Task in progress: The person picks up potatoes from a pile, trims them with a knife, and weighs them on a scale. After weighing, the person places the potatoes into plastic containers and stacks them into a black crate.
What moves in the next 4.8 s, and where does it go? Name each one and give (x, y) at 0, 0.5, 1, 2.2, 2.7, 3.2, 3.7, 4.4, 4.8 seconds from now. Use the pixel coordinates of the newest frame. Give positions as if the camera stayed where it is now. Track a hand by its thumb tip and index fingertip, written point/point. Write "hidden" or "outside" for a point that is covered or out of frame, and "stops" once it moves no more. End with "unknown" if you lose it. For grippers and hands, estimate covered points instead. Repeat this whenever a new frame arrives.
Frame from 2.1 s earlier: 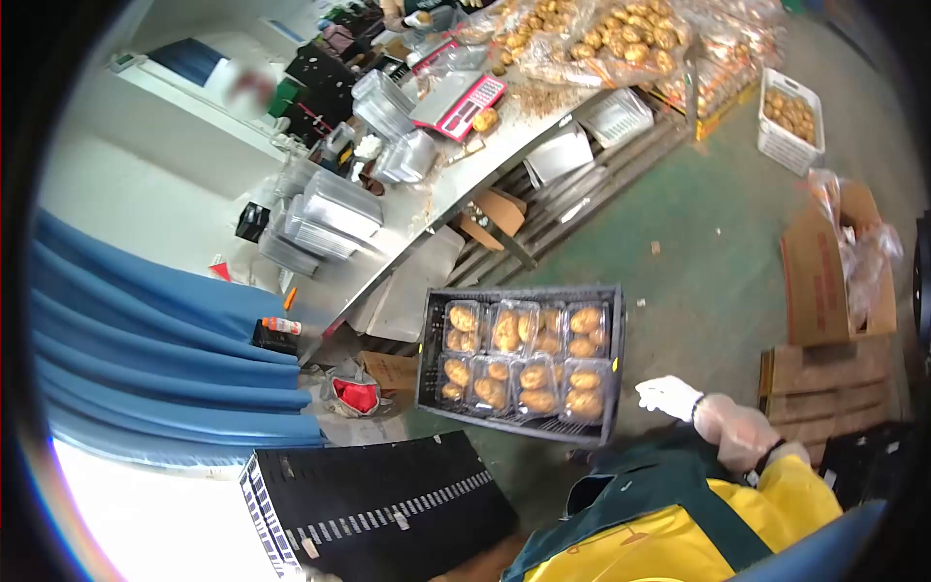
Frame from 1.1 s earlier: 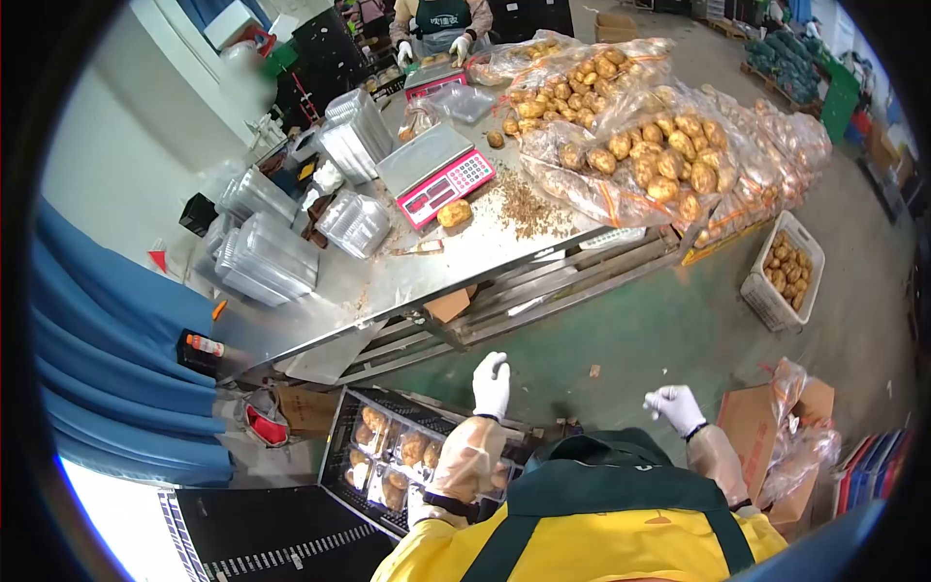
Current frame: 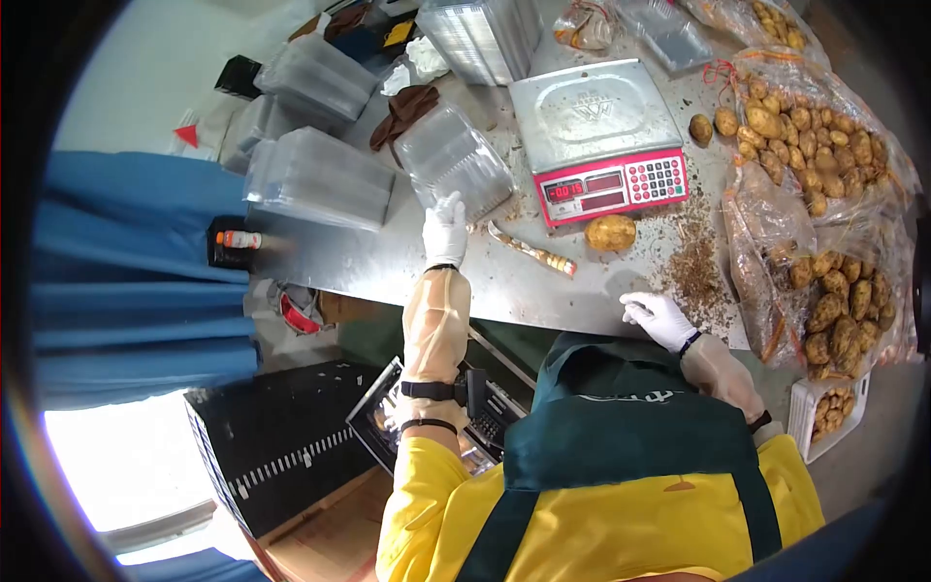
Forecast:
oval yellow-brown potato: (611, 233) (611, 233) (611, 233) (695, 236) (689, 226) (681, 245) (623, 222) (562, 128) (562, 128)
smooth oval yellow potato: hidden hidden hidden (752, 133) (766, 151) (696, 182) (680, 185) (585, 105) (585, 105)
clear plastic clamshell container: (451, 160) (444, 153) (570, 106) (570, 120) (570, 120) (570, 120) (570, 120) (580, 112) (570, 121)
left hand: (459, 205)/(455, 194) (432, 182)/(437, 182) (607, 150)/(605, 141) (685, 235)/(710, 218) (700, 187)/(706, 196) (703, 182)/(682, 148) (609, 153)/(633, 165) (483, 167)/(475, 154) (504, 199)/(503, 193)
right hand: (630, 311)/(624, 305) (614, 269)/(611, 263) (656, 255)/(651, 248) (757, 127)/(754, 94) (796, 122)/(757, 111) (718, 172)/(712, 146) (697, 167)/(690, 157) (627, 87)/(621, 75) (554, 64)/(554, 63)

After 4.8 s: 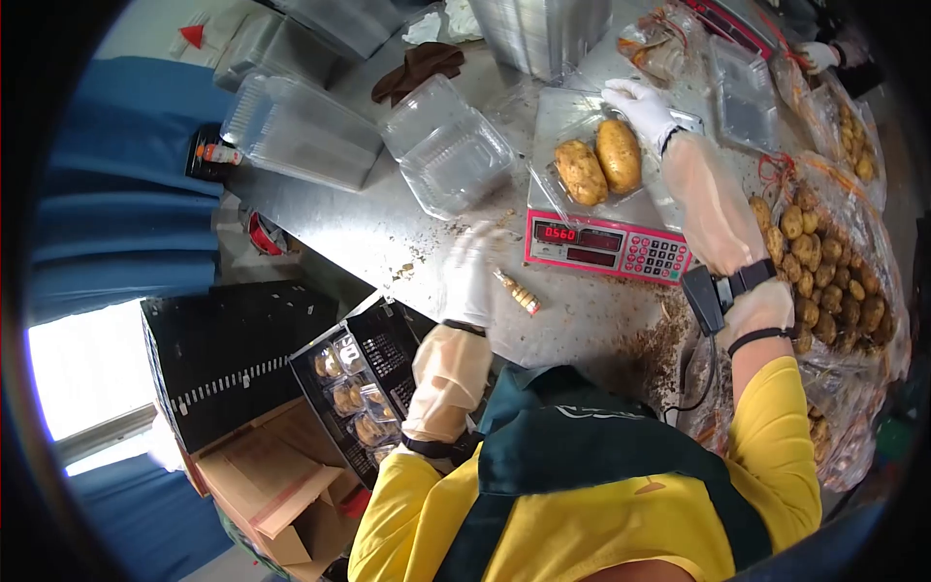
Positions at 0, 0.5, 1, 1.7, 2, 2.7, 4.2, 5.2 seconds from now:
oval yellow-brown potato: (580, 172) (580, 174) (515, 218) (354, 438) (394, 445) (371, 427) hidden hidden
smooth oval yellow potato: (618, 154) (619, 154) (570, 210) (378, 427) (411, 430) (388, 423) hidden hidden
clear plastic clamshell container: (594, 157) (596, 165) (540, 212) (366, 432) (403, 436) (379, 426) hidden hidden
left hand: (485, 237)/(487, 224) (568, 221)/(564, 222) (499, 248)/(491, 239) (369, 436)/(368, 435) (403, 444)/(407, 439) (366, 348)/(356, 346) (473, 194)/(476, 186) (446, 197)/(445, 192)
right hand: (604, 92)/(605, 87) (664, 165)/(659, 160) (626, 240)/(626, 230) (535, 333)/(532, 327) (523, 335)/(521, 330) (528, 340)/(527, 334) (630, 375)/(626, 368) (759, 457)/(767, 475)

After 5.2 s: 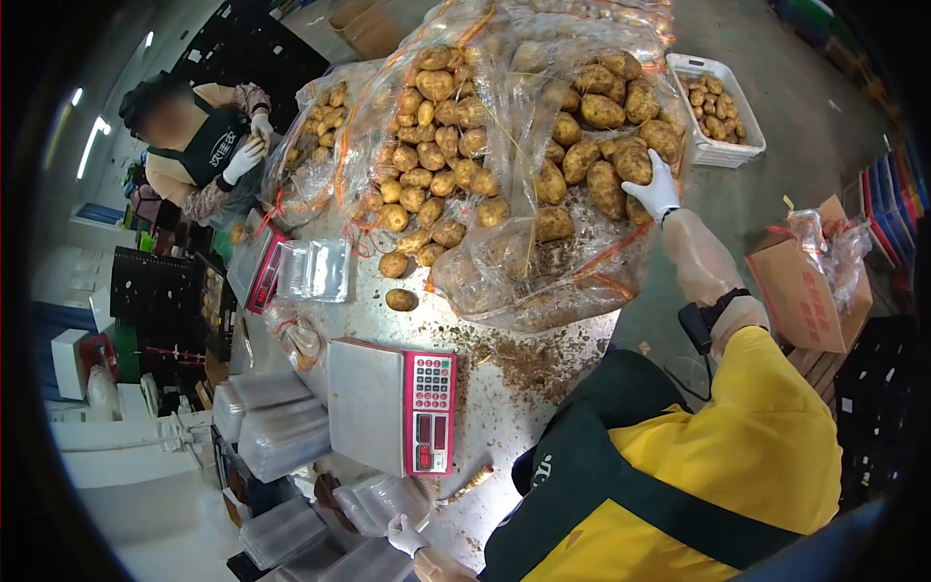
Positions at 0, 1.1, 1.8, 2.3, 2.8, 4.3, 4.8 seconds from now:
large dirt-patched potato: (633, 163) (481, 307) (444, 409) (440, 532) (473, 538) outside (470, 556)
knife with wrapped handle: (465, 489) (465, 489) (465, 489) (480, 473) (479, 470) (580, 513) (459, 502)
clear plastic clamshell container: (384, 503) (384, 505) (359, 410) (378, 407) stops
left hand: (405, 516)/(402, 516) (374, 531)/(364, 528) (406, 440)/(373, 438) (421, 544)/(413, 529) (445, 553)/(450, 530) outside (452, 579)/(446, 563)
right hand: (626, 183)/(650, 151) (512, 317)/(487, 292) (468, 425)/(447, 395) (469, 486)/(452, 474) (481, 481)/(476, 479) (564, 507)/(559, 505) (461, 540)/(472, 545)

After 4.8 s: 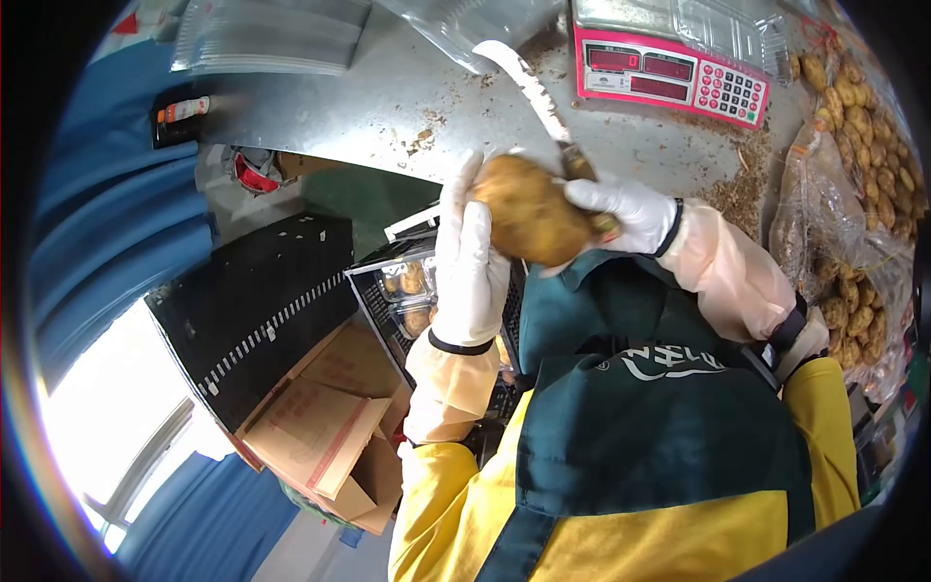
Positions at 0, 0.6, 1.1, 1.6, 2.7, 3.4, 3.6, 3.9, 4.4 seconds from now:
large dirt-patched potato: (529, 210) (716, 183) (730, 214) (757, 225) (738, 174) (597, 161) (660, 122) (782, 128) (795, 189)
knife with wrapped handle: (554, 127) (734, 120) (737, 157) (716, 163) (720, 329) (673, 117) (669, 107) (710, 94) (734, 137)
left hand: (469, 200)/(473, 156) (518, 312)/(507, 322) (490, 335)/(485, 336) (590, 198)/(566, 159) (745, 135)/(730, 125) (568, 148)/(576, 127) (658, 139)/(627, 73) (782, 152)/(747, 58) (785, 226)/(783, 147)
right hand: (567, 183)/(523, 190) (752, 167)/(695, 153) (757, 210)/(726, 197) (785, 232)/(757, 187) (747, 344)/(750, 342) (740, 190)/(740, 164) (746, 170)/(736, 148) (804, 168)/(785, 158) (811, 226)/(825, 211)

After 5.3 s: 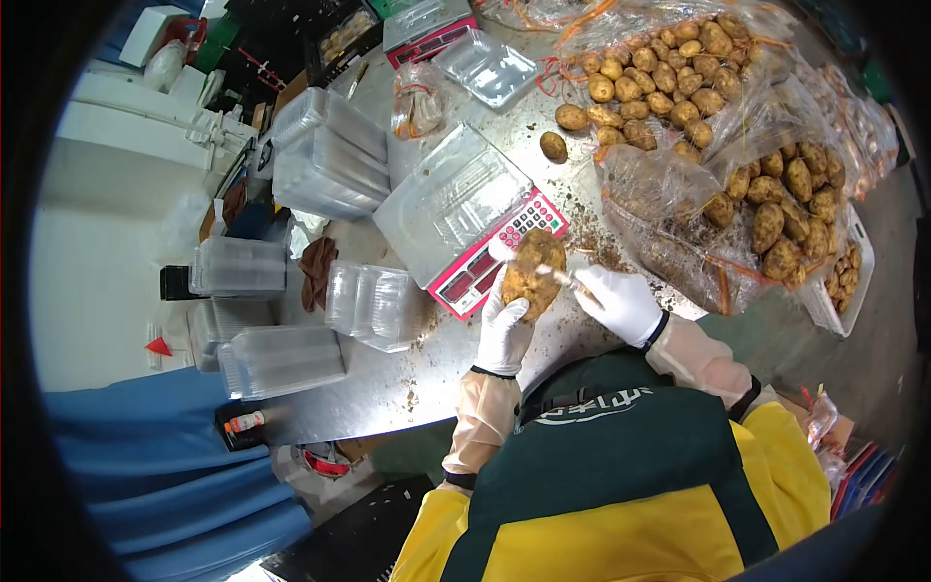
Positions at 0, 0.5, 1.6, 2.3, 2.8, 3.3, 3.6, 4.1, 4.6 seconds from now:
large dirt-patched potato: (534, 274) (529, 269) (546, 276) (568, 295) (562, 298) (563, 299) (562, 299) (554, 288) (535, 258)
knife with wrapped handle: (553, 274) (545, 294) (589, 263) (587, 250) (580, 256) (580, 255) (578, 254) (579, 242) (556, 193)
left hand: (525, 303)/(519, 261) (523, 304)/(512, 259) (532, 291)/(533, 268) (573, 297)/(562, 276) (538, 288)/(549, 283) (532, 285)/(552, 280) (531, 284)/(551, 281) (523, 277)/(548, 269) (497, 259)/(542, 242)
right hand: (583, 288)/(583, 277) (574, 309)/(570, 293) (590, 286)/(590, 260) (583, 294)/(584, 261) (578, 300)/(580, 264) (586, 289)/(581, 263) (586, 289)/(581, 264) (590, 276)/(584, 250) (568, 226)/(561, 202)

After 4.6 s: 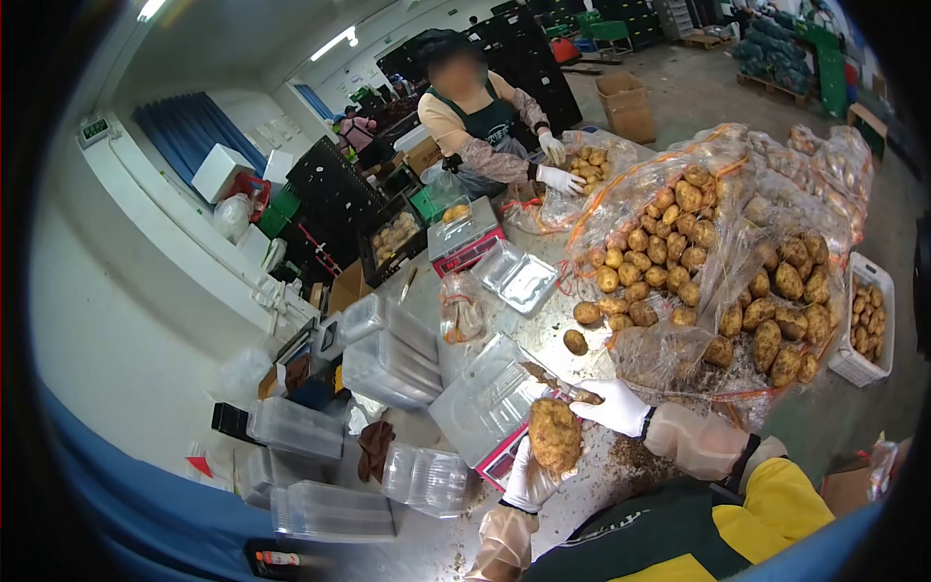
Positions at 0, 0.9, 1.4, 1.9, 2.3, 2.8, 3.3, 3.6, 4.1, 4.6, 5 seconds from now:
large dirt-patched potato: (554, 435) (568, 460) (564, 458) (564, 461) (563, 456) (566, 452) (566, 452) (565, 455) (568, 454) (568, 471) (565, 478)
knife with wrapped handle: (564, 387) (567, 441) (568, 443) (572, 441) (575, 430) (569, 455) (580, 425) (574, 443) (567, 457) (569, 434) (563, 444)
left hand: (525, 438)/(560, 423) (568, 468)/(564, 448) (568, 465)/(558, 448) (572, 469)/(558, 451) (579, 467)/(554, 446) (583, 467)/(548, 441) (586, 471)/(545, 441) (585, 471)/(546, 445) (587, 473)/(548, 446) (568, 458)/(560, 446) (533, 453)/(555, 449)
right hand: (575, 409)/(570, 392) (587, 457)/(588, 444) (590, 458)/(588, 443) (589, 456)/(594, 445) (592, 445)/(600, 436) (589, 462)/(595, 452) (598, 442)/(605, 431) (592, 459)/(598, 449) (591, 471)/(599, 460) (578, 461)/(575, 442) (571, 470)/(573, 451)

